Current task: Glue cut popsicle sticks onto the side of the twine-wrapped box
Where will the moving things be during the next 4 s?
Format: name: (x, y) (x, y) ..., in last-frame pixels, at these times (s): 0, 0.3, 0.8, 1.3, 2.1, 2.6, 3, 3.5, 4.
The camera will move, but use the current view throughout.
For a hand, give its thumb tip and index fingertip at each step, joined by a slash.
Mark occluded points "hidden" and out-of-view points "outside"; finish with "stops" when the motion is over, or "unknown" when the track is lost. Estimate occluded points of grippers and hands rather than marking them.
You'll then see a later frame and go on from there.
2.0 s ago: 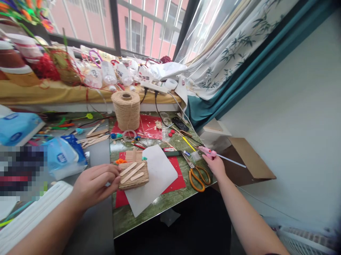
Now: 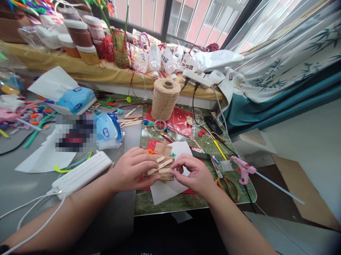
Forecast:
short cut popsicle stick: (165, 171) (164, 172) (162, 171) (163, 171) (164, 163) (161, 171) (160, 174) (159, 176) (159, 182)
left hand: (157, 177)/(158, 168) (157, 176)/(159, 171) (154, 175)/(156, 171) (159, 176)/(158, 172) (159, 170)/(163, 163) (162, 182)/(167, 162) (161, 187)/(163, 165) (161, 189)/(163, 166) (161, 197)/(163, 171)
right hand: (172, 172)/(172, 170) (171, 173)/(170, 172) (174, 171)/(172, 166) (160, 178)/(160, 169) (170, 166)/(170, 165) (163, 173)/(161, 173) (161, 180)/(160, 183) (159, 183)/(161, 186) (160, 189)/(160, 193)

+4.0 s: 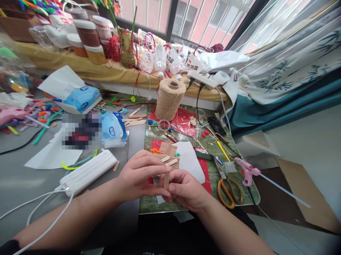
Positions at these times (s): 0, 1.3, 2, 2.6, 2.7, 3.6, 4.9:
short cut popsicle stick: (166, 181) (169, 173) (169, 173) (169, 173) (169, 173) (170, 171) (172, 170)
left hand: (169, 196)/(172, 170) (159, 176)/(162, 175) (162, 192)/(162, 190) (164, 190)/(166, 187) (163, 190)/(165, 186) (165, 186)/(166, 184) (161, 177)/(162, 170)
right hand: (168, 188)/(167, 192) (176, 171)/(171, 173) (174, 169)/(172, 174) (174, 171)/(174, 176) (175, 170)/(172, 174) (175, 171)/(172, 171) (177, 185)/(172, 171)

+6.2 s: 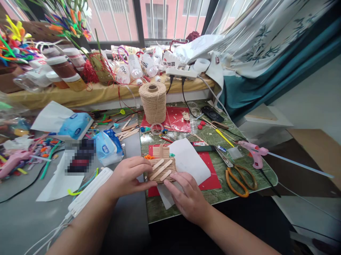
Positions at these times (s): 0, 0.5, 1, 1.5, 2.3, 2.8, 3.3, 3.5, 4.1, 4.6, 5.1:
left hand: (153, 183)/(153, 173) (153, 181)/(153, 174) (154, 181)/(154, 175) (156, 181)/(162, 174) (156, 180)/(161, 175) (162, 189)/(169, 181) (163, 186)/(162, 185) (158, 188)/(157, 179) (141, 178)/(138, 159) outside/(204, 254) (181, 220)/(184, 221)
right hand: (175, 191)/(165, 181) (170, 190)/(161, 180) (173, 190)/(166, 178) (173, 188)/(166, 174) (171, 185)/(163, 169) (173, 182)/(168, 166) (175, 185)/(168, 175) (175, 188)/(176, 173) (213, 167)/(206, 164) (193, 253)/(189, 239) (187, 220)/(186, 219)

